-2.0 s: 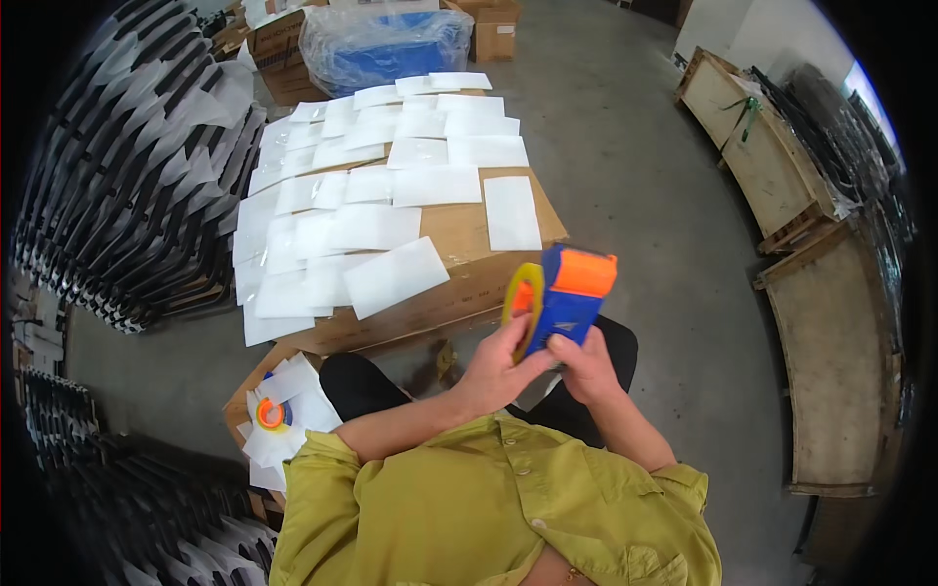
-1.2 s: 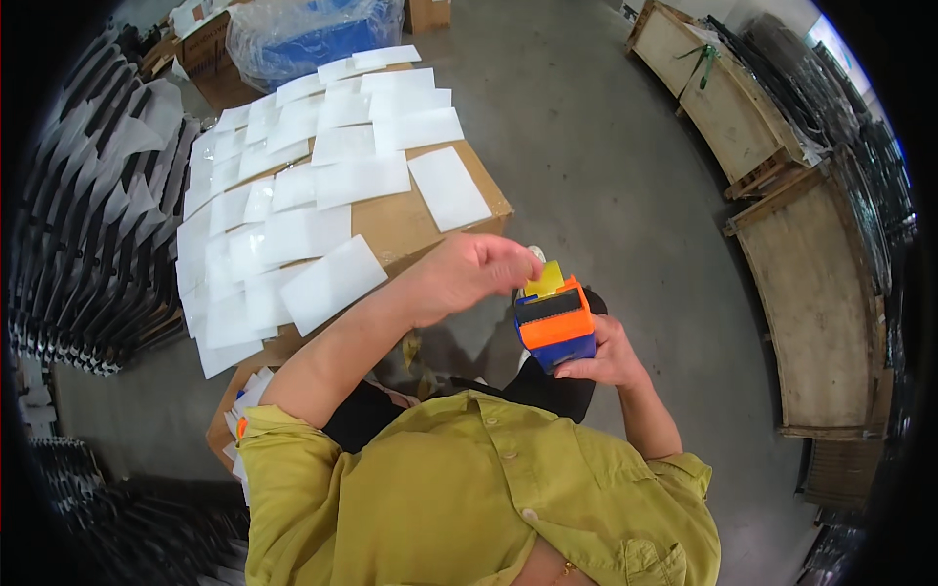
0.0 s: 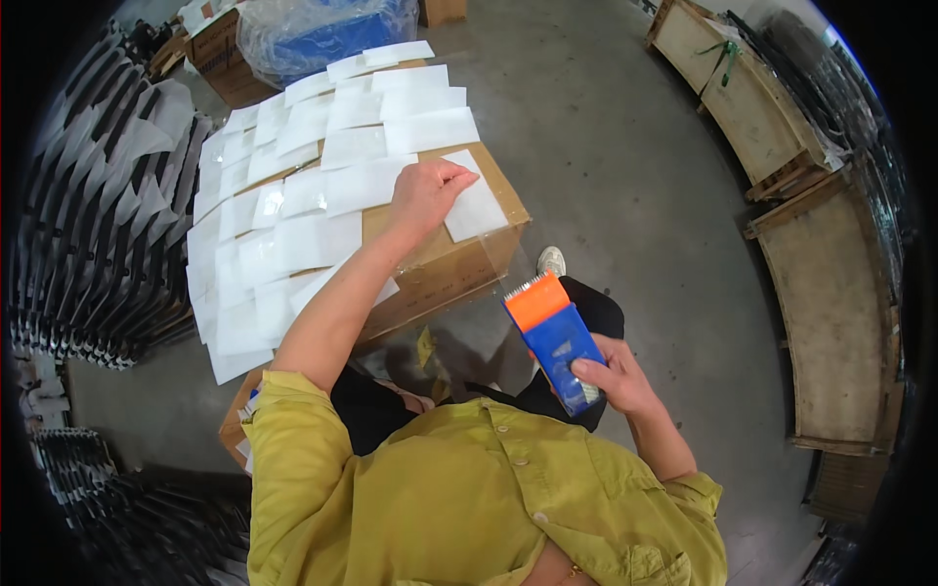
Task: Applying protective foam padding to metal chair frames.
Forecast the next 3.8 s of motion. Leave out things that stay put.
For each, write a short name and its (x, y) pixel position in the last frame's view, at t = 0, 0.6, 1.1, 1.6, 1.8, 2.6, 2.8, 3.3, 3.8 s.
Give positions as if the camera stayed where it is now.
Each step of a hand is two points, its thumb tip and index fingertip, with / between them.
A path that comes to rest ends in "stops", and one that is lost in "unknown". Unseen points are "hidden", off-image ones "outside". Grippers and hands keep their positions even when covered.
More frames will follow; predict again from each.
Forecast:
blue and orange tape dispenser: (557, 341) (528, 317) (550, 360) (563, 372) (558, 366) (540, 366) (537, 368) (525, 370) (514, 374)
white foam sheet: (472, 198) (472, 198) (462, 210) (605, 364) (441, 256) (377, 245) stops
left hand: (470, 180)/(465, 180) (444, 212)/(429, 216) (490, 237)/(488, 237) (525, 355)/(547, 334) (420, 281)/(419, 239) (388, 305)/(379, 295) (327, 423)/(314, 420) (354, 441)/(316, 423) (372, 467)/(359, 455)
right hand: (575, 366)/(557, 356) (545, 327)/(530, 335) (565, 379)/(548, 376) (586, 338)/(567, 338) (576, 351)/(558, 354) (554, 351)/(542, 361) (548, 352)/(536, 358) (527, 353)/(527, 362) (515, 363)/(514, 367)

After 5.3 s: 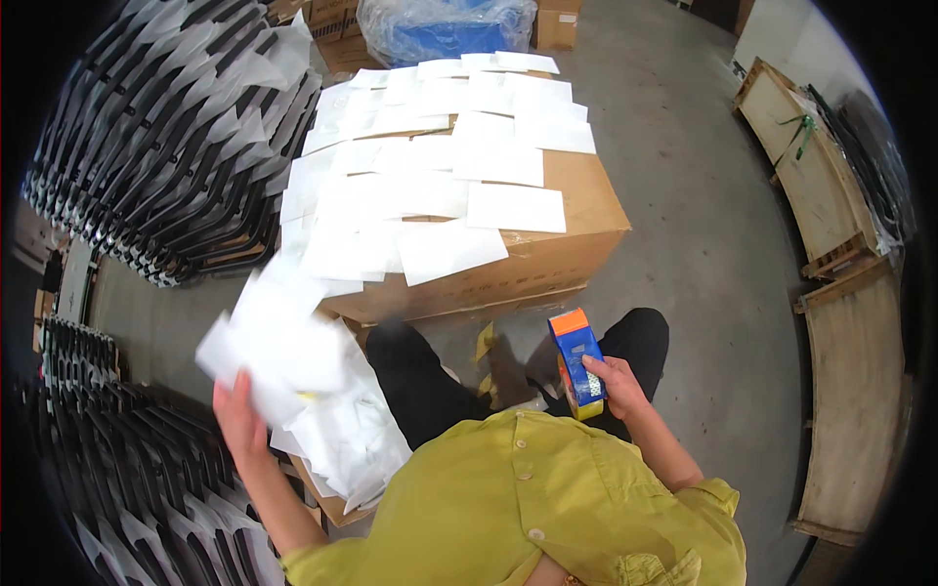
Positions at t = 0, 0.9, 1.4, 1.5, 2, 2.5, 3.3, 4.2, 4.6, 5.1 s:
blue and orange tape dispenser: (577, 362) (617, 353) (627, 348) (622, 347) (595, 322) (581, 300) (593, 354) (611, 336) (675, 331) (740, 309)
white foam sheet: (276, 344) (554, 193) (566, 203) (566, 203) (566, 203) (566, 203) (554, 234) (694, 405) (663, 289) (676, 317)
bunch of white foam sheets: (273, 340) (561, 178) stops
left hand: (250, 366)/(245, 352) (544, 160)/(532, 166) (624, 285)/(615, 284) (616, 287)/(608, 288) (567, 186)/(560, 183) (545, 174)/(533, 153) (566, 249)/(561, 241) (621, 364)/(633, 354) (620, 308)/(627, 292) (637, 341)/(633, 334)
right hand: (588, 360)/(576, 370) (630, 357)/(612, 358) (628, 392)/(624, 361) (624, 390)/(621, 360) (606, 352)/(591, 346) (591, 307)/(573, 313) (601, 387)/(591, 375) (635, 351)/(612, 351) (697, 334)/(677, 329) (728, 348)/(725, 316)

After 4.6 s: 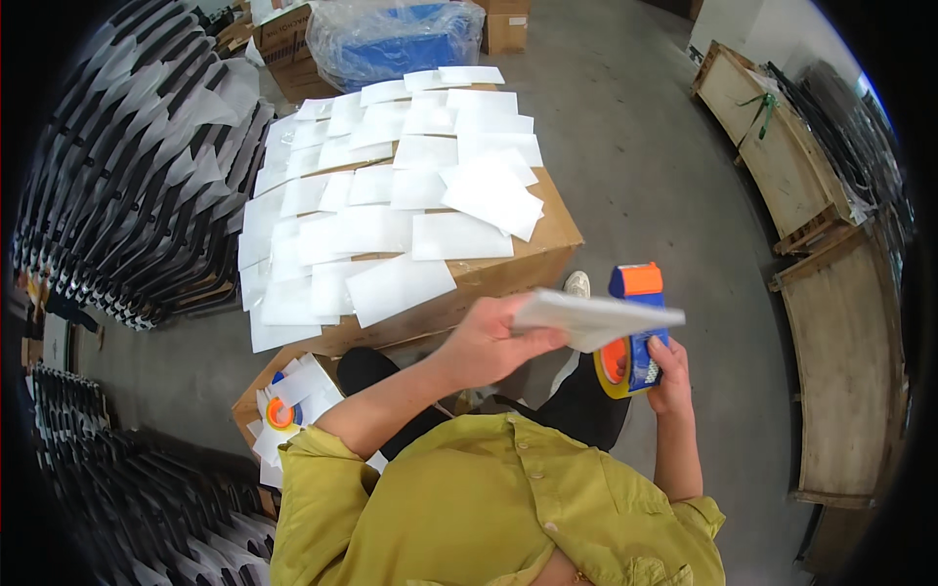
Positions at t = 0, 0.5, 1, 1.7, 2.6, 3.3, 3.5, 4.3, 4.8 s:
blue and orange tape dispenser: (632, 334) (698, 306) (713, 277) (715, 278) (699, 267) (665, 316) (663, 334) (655, 363) (656, 364)
white foam sheet: (598, 315) (624, 330) (654, 325) (660, 317) (639, 310) (514, 144) (500, 140) (501, 163) (501, 163)
white foam sheet: hidden hidden hidden hidden (493, 419) (505, 400) stops
white foam sheet: hidden hidden hidden hidden (488, 377) (518, 360) stops
bunch of white foam sheets: (492, 195) (492, 195) (494, 187) (496, 175) (490, 411) (504, 393) stops
left hand: (559, 332)/(567, 313) (587, 356)/(586, 346) (491, 205)/(486, 137) (494, 172)/(494, 126) (482, 408)/(473, 353) (504, 169)/(521, 155) (496, 174)/(501, 168) (496, 405)/(504, 369) (515, 405)/(531, 381)
right hand: (655, 335)/(635, 331) (686, 351)/(683, 313) (683, 321)/(693, 299) (688, 314)/(694, 298) (673, 298)/(677, 282) (652, 337)/(656, 322) (650, 353)/(655, 340) (643, 387)/(647, 369) (646, 385)/(649, 373)

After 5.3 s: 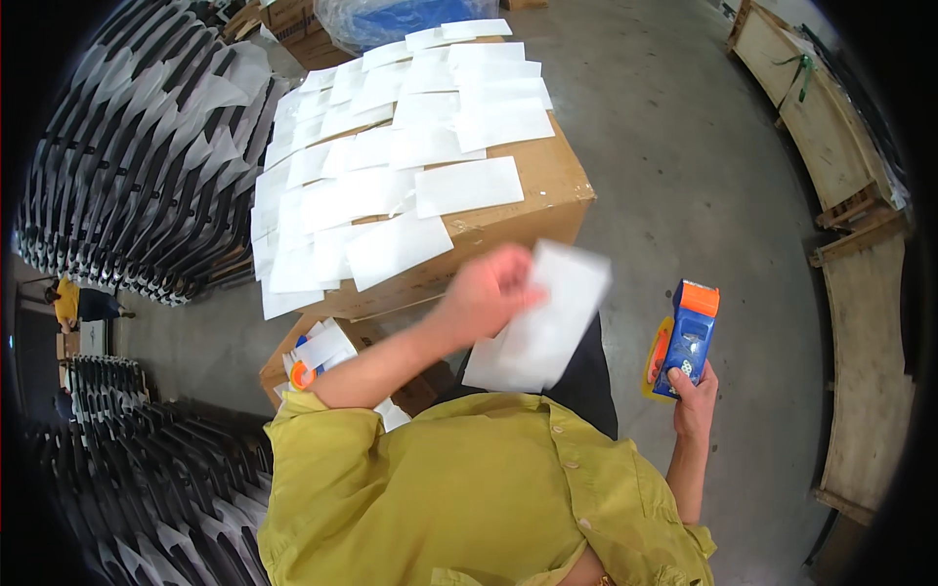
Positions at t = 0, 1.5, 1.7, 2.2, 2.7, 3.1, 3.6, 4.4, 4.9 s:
blue and orange tape dispenser: (683, 340) (610, 349) (597, 309) (589, 297) (604, 367) (637, 362) (623, 361) (647, 368) (647, 358)
white foam sheet: (554, 311) (524, 188) (524, 188) (524, 188) (522, 188) (600, 331) (497, 182) (475, 196) (475, 196)
white foam sheet: (495, 366) (495, 366) (495, 366) (495, 366) (495, 366) (495, 366) (495, 366) (538, 317) (534, 184)
left hand: (542, 299)/(540, 277) (539, 211)/(532, 219) (532, 171)/(521, 173) (500, 234)/(509, 254) (552, 225)/(556, 225) (549, 281)/(573, 242) (501, 201)/(476, 176) (550, 309)/(544, 308) (582, 214)/(550, 160)
right hand: (676, 365)/(680, 347) (621, 401)/(616, 366) (608, 351)/(604, 332) (602, 317)/(590, 307) (616, 404)/(606, 381) (661, 345)/(643, 341) (640, 360)/(627, 357) (662, 370)/(649, 367) (661, 399)/(648, 369)

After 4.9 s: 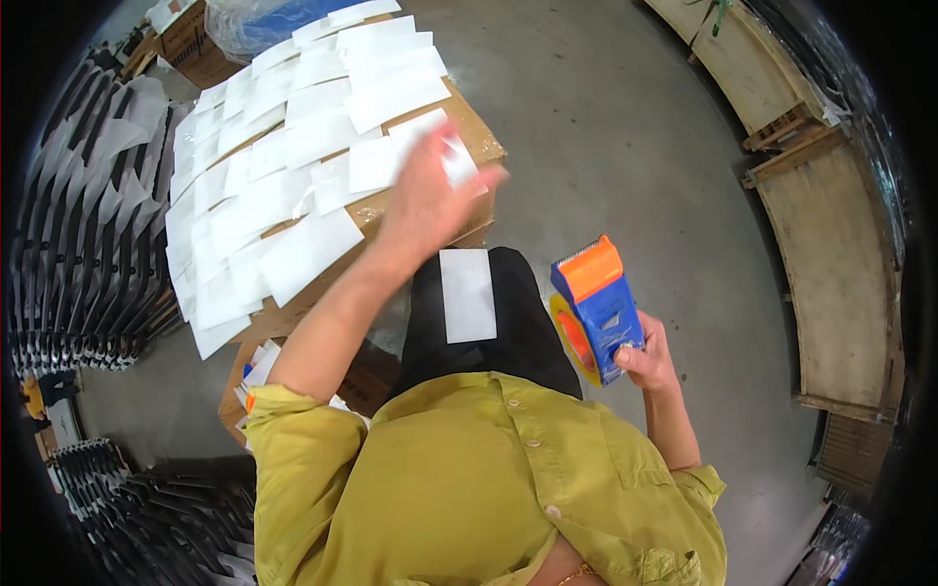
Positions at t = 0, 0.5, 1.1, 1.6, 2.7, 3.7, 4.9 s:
blue and orange tape dispenser: (595, 311) (556, 334) (515, 322) (504, 275) (544, 338) (565, 291) (579, 313)
white foam sheet: (437, 154) (431, 164) (431, 164) (431, 164) (613, 346) (457, 101) (419, 125)
left hand: (495, 175)/(452, 126) (527, 267)/(525, 277) (484, 249)/(481, 256) (449, 137)/(441, 131) (526, 285)/(539, 270) (441, 131)/(424, 109) (472, 277)/(475, 246)
right hand: (619, 350)/(598, 321) (573, 391)/(563, 349) (534, 375)/(522, 343) (520, 299)/(509, 291) (564, 331)/(540, 327) (593, 282)/(570, 286) (603, 319)/(585, 314)

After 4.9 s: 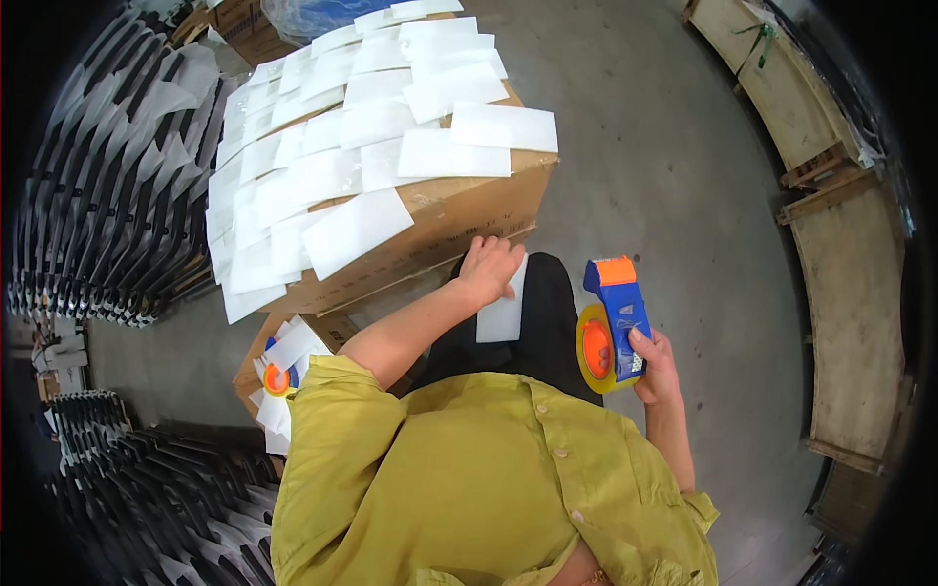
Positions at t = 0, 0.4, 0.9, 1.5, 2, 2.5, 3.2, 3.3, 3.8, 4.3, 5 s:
blue and orange tape dispenser: (613, 322) (624, 318) (615, 299) (598, 326) (593, 299) (583, 254) (591, 320) (596, 334) (626, 299) (659, 169) (583, 134)
white foam sheet: (501, 299) (541, 154) (537, 147) (537, 147) (537, 147) (537, 147) (547, 133) (694, 260) (505, 362) (142, 290) (185, 501)
left hand: (511, 276)/(518, 247) (546, 115)/(543, 108) (583, 171)/(571, 176) (584, 240)/(585, 258) (550, 139)/(544, 137) (496, 141)/(489, 132) (569, 200)/(569, 200) (605, 287)/(605, 282) (469, 387)/(469, 376) (213, 312)/(211, 304) (218, 508)/(235, 512)
right hand: (636, 330)/(618, 324) (650, 328)/(630, 322) (628, 347)/(611, 322) (605, 387)/(600, 343) (608, 337)/(592, 320) (598, 268)/(578, 268) (613, 345)/(592, 332) (619, 328)/(594, 325) (660, 291)/(634, 284) (671, 165)/(660, 171) (604, 133)/(599, 145)

